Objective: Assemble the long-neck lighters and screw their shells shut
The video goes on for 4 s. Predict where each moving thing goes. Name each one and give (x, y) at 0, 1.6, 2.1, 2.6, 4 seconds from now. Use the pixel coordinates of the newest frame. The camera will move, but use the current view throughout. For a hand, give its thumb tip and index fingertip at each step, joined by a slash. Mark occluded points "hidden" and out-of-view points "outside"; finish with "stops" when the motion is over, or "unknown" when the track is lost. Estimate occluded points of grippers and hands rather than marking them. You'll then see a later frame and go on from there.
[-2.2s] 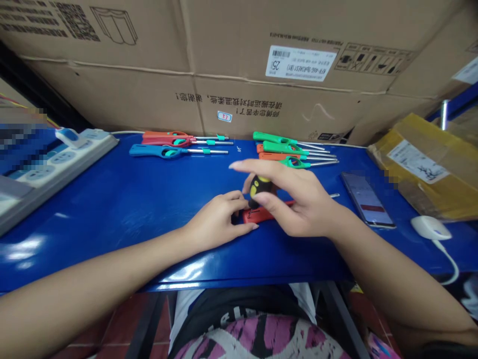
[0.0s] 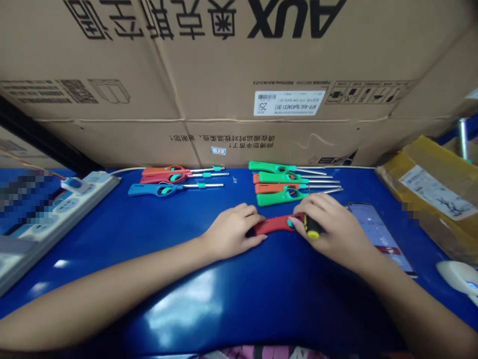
red long-neck lighter: (282, 223) (280, 219) (284, 210) (281, 203) (259, 211)
black and yellow screwdriver: (311, 226) (302, 227) (302, 219) (298, 215) (287, 221)
green long-neck lighter: (282, 197) (269, 198) (212, 216) (202, 254) (259, 260)
left hand: (265, 240)/(265, 224) (245, 211)/(250, 203) (171, 215)/(185, 222) (162, 254)/(185, 251) (242, 271)/(242, 252)
right hand: (296, 217)/(295, 217) (291, 224)/(280, 214) (290, 216)/(283, 206) (288, 210)/(281, 201) (275, 208)/(272, 213)

